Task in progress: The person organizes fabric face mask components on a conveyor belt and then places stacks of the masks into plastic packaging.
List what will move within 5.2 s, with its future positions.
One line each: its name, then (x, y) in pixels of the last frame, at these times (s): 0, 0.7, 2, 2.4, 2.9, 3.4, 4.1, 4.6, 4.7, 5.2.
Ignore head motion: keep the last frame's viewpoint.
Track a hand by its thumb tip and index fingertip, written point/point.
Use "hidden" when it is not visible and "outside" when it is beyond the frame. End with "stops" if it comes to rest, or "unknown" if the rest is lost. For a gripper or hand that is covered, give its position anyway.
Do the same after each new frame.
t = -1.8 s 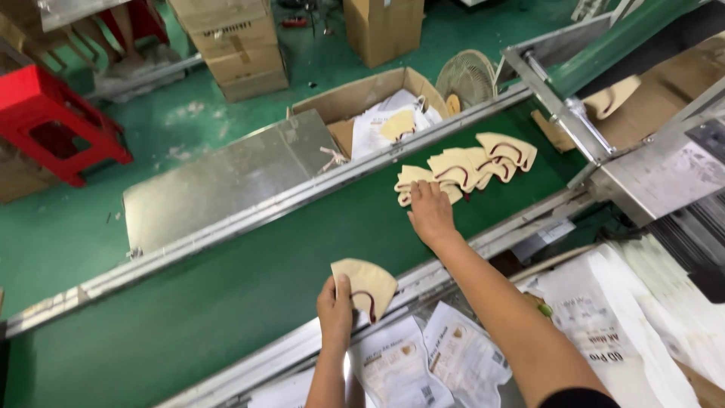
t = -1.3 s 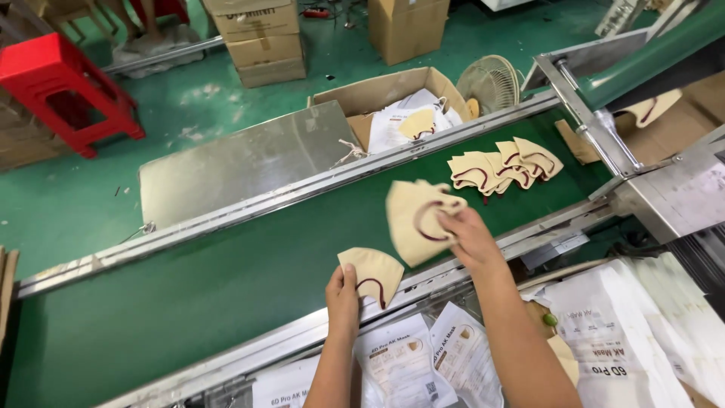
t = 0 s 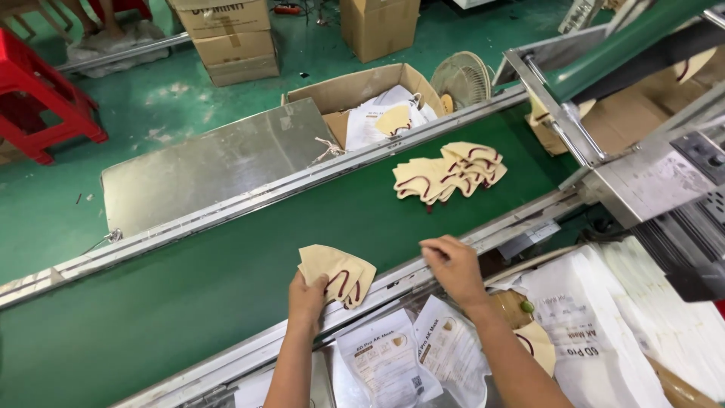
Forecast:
stack of beige masks: (338, 274) (341, 266) (348, 262) (340, 264) (341, 266) (344, 253) (323, 259) (312, 268) (336, 254) (350, 231)
bunch of beige masks: hidden hidden (497, 145) (497, 145) (457, 160) hidden hidden hidden hidden hidden
left hand: (325, 275)/(323, 264) (311, 258)/(329, 257) (326, 262)/(330, 260) (332, 269)/(322, 255) (332, 272)/(319, 259) (327, 246)/(334, 242) (324, 278)/(298, 231) (313, 277)/(296, 248) (321, 285)/(287, 237) (270, 306)/(254, 292)
right hand: (421, 252)/(419, 245) (353, 261)/(354, 262) (403, 198)/(404, 203) (385, 273)/(385, 255) (447, 186)/(454, 163) (363, 291)/(354, 260) (314, 271)/(307, 226) (305, 267)/(305, 241) (330, 227)/(329, 220) (341, 203)/(333, 199)

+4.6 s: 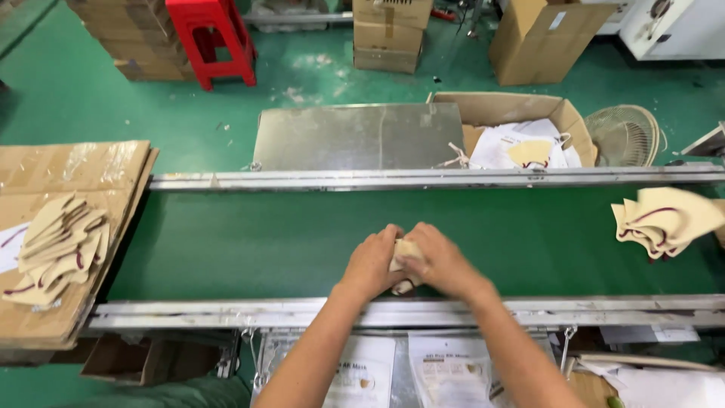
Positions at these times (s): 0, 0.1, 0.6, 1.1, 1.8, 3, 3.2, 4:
stack of beige masks: (406, 261) (433, 257) (455, 241) (448, 247) (417, 262) (396, 358) (404, 352) (408, 330)
white plastic mask pouch: hidden hidden (360, 387) (360, 387) (360, 387) outside outside outside
left hand: (401, 269)/(396, 236) (415, 280)/(400, 224) (353, 279)/(344, 261) (377, 262)/(352, 223) (400, 274)/(403, 230) outside/(376, 375) (395, 402)/(383, 389) outside/(421, 405)
right hand: (402, 257)/(408, 234) (438, 230)/(437, 222) (458, 211)/(449, 205) (426, 240)/(436, 224) (406, 281)/(417, 236) (392, 386)/(392, 336) (405, 373)/(401, 335) (412, 357)/(402, 333)

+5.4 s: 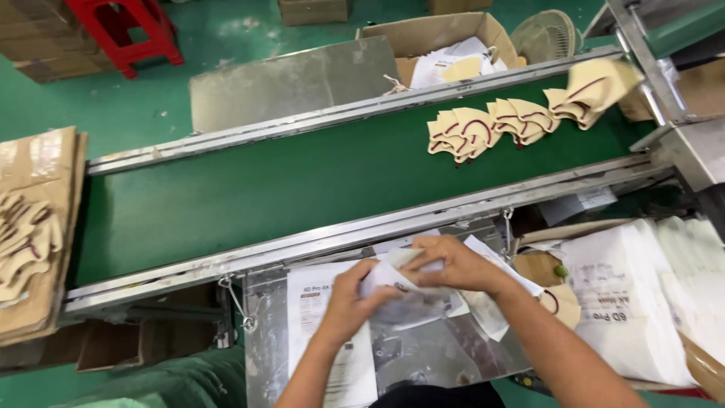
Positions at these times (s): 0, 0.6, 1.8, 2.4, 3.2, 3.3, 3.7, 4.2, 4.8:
white plastic mask pouch: (402, 292) (382, 318) (428, 271) stops
bunch of beige masks: (460, 134) (460, 134) (399, 140) (354, 175) (349, 193) (348, 192) (341, 204) (321, 215) (322, 221)
left hand: (407, 303)/(391, 278) (370, 287)/(368, 288) (359, 230)/(355, 220) (331, 179)/(346, 170) (330, 188)/(336, 181) (326, 189)/(334, 181) (319, 203)/(337, 192) stops
right hand: (417, 291)/(402, 284) (374, 300)/(375, 285) (394, 173)/(408, 148) (391, 178)/(384, 138) (405, 165)/(402, 153) (408, 169)/(398, 163) (380, 210)/(373, 210) (367, 219)/(367, 205) (372, 219)/(365, 205)

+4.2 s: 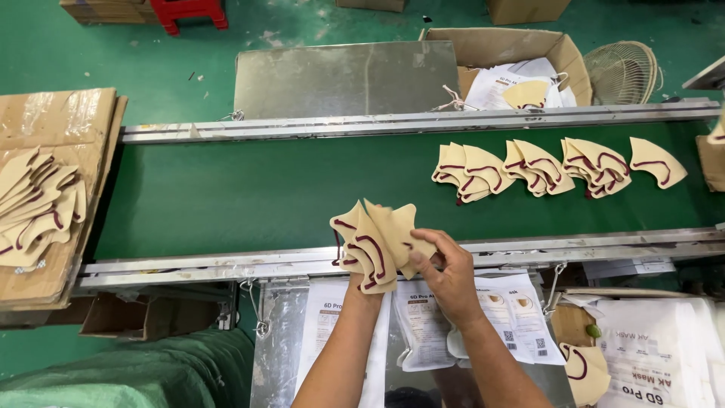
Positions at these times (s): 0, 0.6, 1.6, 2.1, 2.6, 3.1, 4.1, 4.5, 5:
bunch of beige masks: (369, 244) (367, 247) (384, 244) (369, 257) stops
single beige mask: hidden (398, 234) (523, 214) (356, 209) (319, 215) (371, 199) (369, 178) (358, 186) (343, 195)
bunch of beige masks: (471, 171) (471, 171) (471, 171) (471, 171) (405, 169) (390, 180) (392, 180) (395, 179) (390, 185)
left hand: (362, 219)/(376, 210) (363, 219)/(377, 211) (381, 211)/(375, 207) (341, 201)/(340, 193) (302, 210)/(300, 204) (359, 187)/(365, 185) (368, 167)/(379, 173) (369, 161)/(382, 168) (384, 174)/(374, 169)
right hand: (411, 250)/(412, 234) (416, 251)/(411, 233) (525, 234)/(538, 214) (462, 193)/(468, 178) (412, 171)/(412, 171) (405, 181)/(405, 184) (414, 173)/(405, 177) (417, 179)/(412, 181) (405, 186)/(405, 187)

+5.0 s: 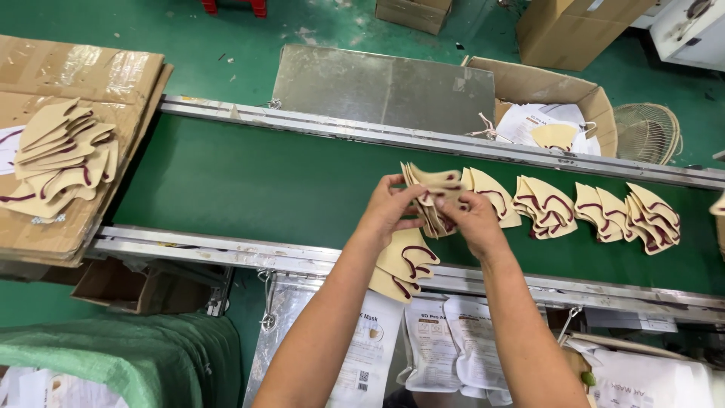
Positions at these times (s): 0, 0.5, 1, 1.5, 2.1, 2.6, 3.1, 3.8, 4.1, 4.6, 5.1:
bunch of beige masks: (404, 266) (404, 266) (404, 266) (404, 266) (421, 261) (429, 292) hidden hidden hidden hidden hidden
single beige mask: (375, 200) (359, 206) (184, 163) (87, 159) hidden hidden hidden hidden hidden hidden hidden
bunch of beige masks: (433, 199) (452, 201) (471, 221) (473, 211) (507, 236) (444, 255) (578, 316) (591, 392) (595, 399) (599, 390) (599, 390)
left hand: (422, 186)/(409, 180) (336, 205)/(338, 186) (167, 178)/(148, 163) (102, 174)/(90, 172) (403, 250)/(381, 223) (403, 259)/(404, 247) (389, 257)/(398, 251) (335, 295)/(339, 288) (332, 295)/(337, 290) (339, 291)/(341, 285) (373, 194)/(361, 203)
right hand: (439, 202)/(437, 203) (471, 193)/(468, 184) (496, 215)/(492, 215) (501, 218)/(493, 208) (517, 237)/(509, 232) (437, 288)/(438, 253) (559, 321)/(563, 302) (583, 392)/(589, 380) outside/(602, 387) outside/(627, 397) (574, 296)/(588, 279)

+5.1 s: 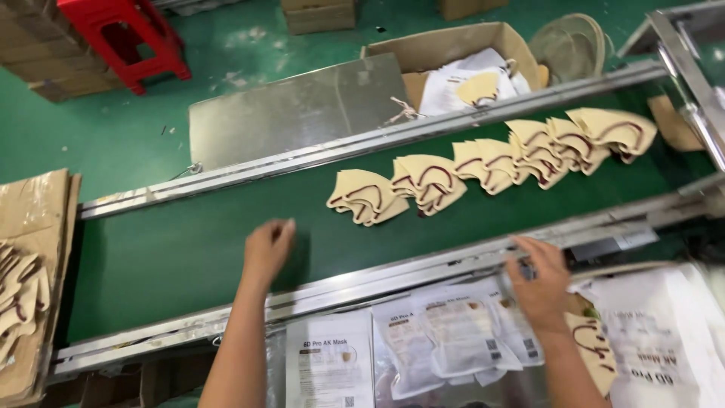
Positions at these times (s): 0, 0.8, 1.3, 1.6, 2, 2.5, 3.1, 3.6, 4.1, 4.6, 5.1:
thick stack of beige masks: (366, 197) (320, 225) (347, 236) (337, 239) (327, 265) (316, 244) (311, 255) (310, 249) (354, 227) (346, 213) (354, 227)
bunch of beige masks: (428, 182) (428, 182) (428, 182) (428, 182) (378, 192) hidden hidden hidden hidden hidden hidden
bunch of beige masks: (487, 164) (487, 164) (487, 164) (487, 164) (487, 164) (487, 164) (395, 187) (394, 174) hidden hidden hidden
left hand: (293, 223)/(290, 234) (322, 209)/(322, 213) (293, 219)/(328, 240) (289, 220)/(324, 243) (317, 252)/(320, 243) (323, 240)/(320, 228) (299, 256)/(289, 237) (299, 250)/(288, 233) (347, 226)/(332, 210) (346, 218)/(326, 183) (361, 247)/(338, 187)
right hand: (508, 259)/(514, 238) (339, 268)/(337, 212) (355, 247)/(358, 221) (361, 251)/(354, 214) (360, 229)/(368, 202) (324, 273)/(323, 247) (399, 196)/(403, 185) (382, 185)/(382, 183) (438, 194)/(442, 173) (375, 234)/(377, 183) (354, 237)/(352, 180)

